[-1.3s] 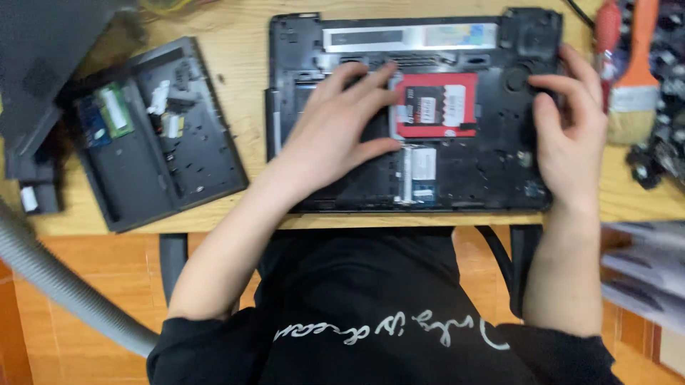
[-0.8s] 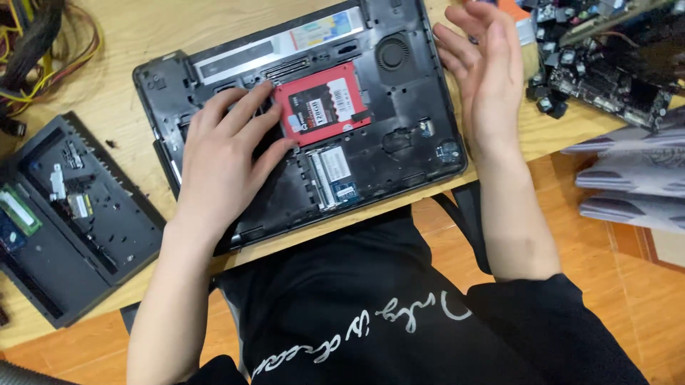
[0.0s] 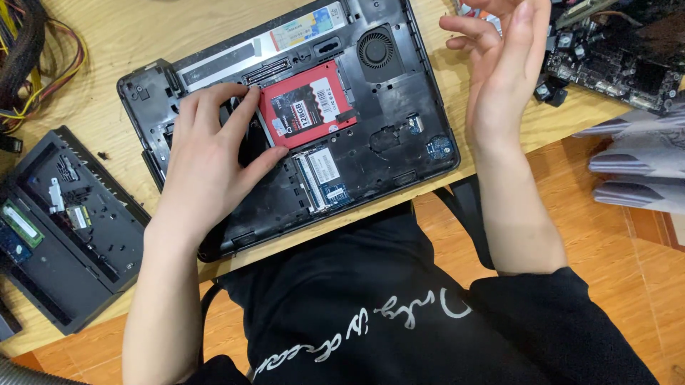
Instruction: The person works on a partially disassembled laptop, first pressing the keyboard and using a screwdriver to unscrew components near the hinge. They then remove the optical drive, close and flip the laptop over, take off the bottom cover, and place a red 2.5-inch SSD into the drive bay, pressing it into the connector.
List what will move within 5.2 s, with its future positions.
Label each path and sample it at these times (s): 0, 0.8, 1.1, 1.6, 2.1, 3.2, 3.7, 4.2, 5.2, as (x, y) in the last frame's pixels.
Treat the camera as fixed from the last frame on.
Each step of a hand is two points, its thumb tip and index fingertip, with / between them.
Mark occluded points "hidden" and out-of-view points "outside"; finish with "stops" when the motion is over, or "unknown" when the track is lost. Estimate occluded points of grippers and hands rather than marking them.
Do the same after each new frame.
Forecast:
red 2.5-inch SSD: (307, 107) (311, 106) (306, 105) (297, 113) (296, 111) (300, 109) (295, 111) (299, 108) (288, 114)
left hand: (278, 152)/(255, 89) (284, 150)/(259, 87) (287, 154)/(257, 87) (266, 156)/(261, 125) (273, 161)/(265, 122) (283, 145)/(259, 90) (283, 149)/(248, 91) (284, 145)/(249, 92) (266, 137)/(244, 94)
right hand: (530, 13)/outside (515, 17)/(492, 8) (507, 18)/(490, 8) (506, 37)/(490, 12) (500, 38)/(485, 17) (491, 37)/(481, 15) (488, 38)/(484, 14) (481, 37)/(479, 13) (481, 29)/(483, 1)

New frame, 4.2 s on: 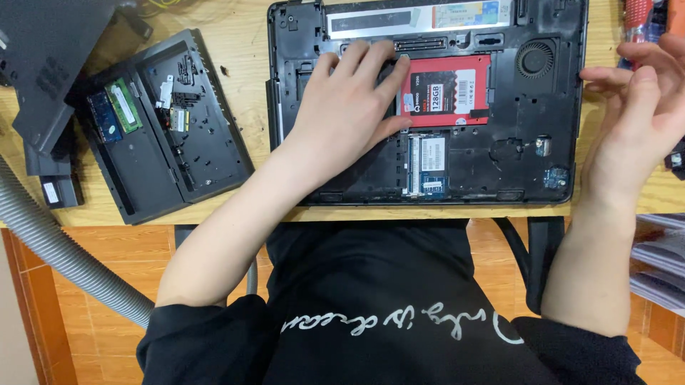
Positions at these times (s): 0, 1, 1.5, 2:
left hand: (403, 123)/(400, 57) (401, 109)/(403, 58) (143, 132)/(130, 115) (189, 153)/(176, 140)
right hand: (641, 84)/(651, 58) (648, 75)/(666, 47) unknown

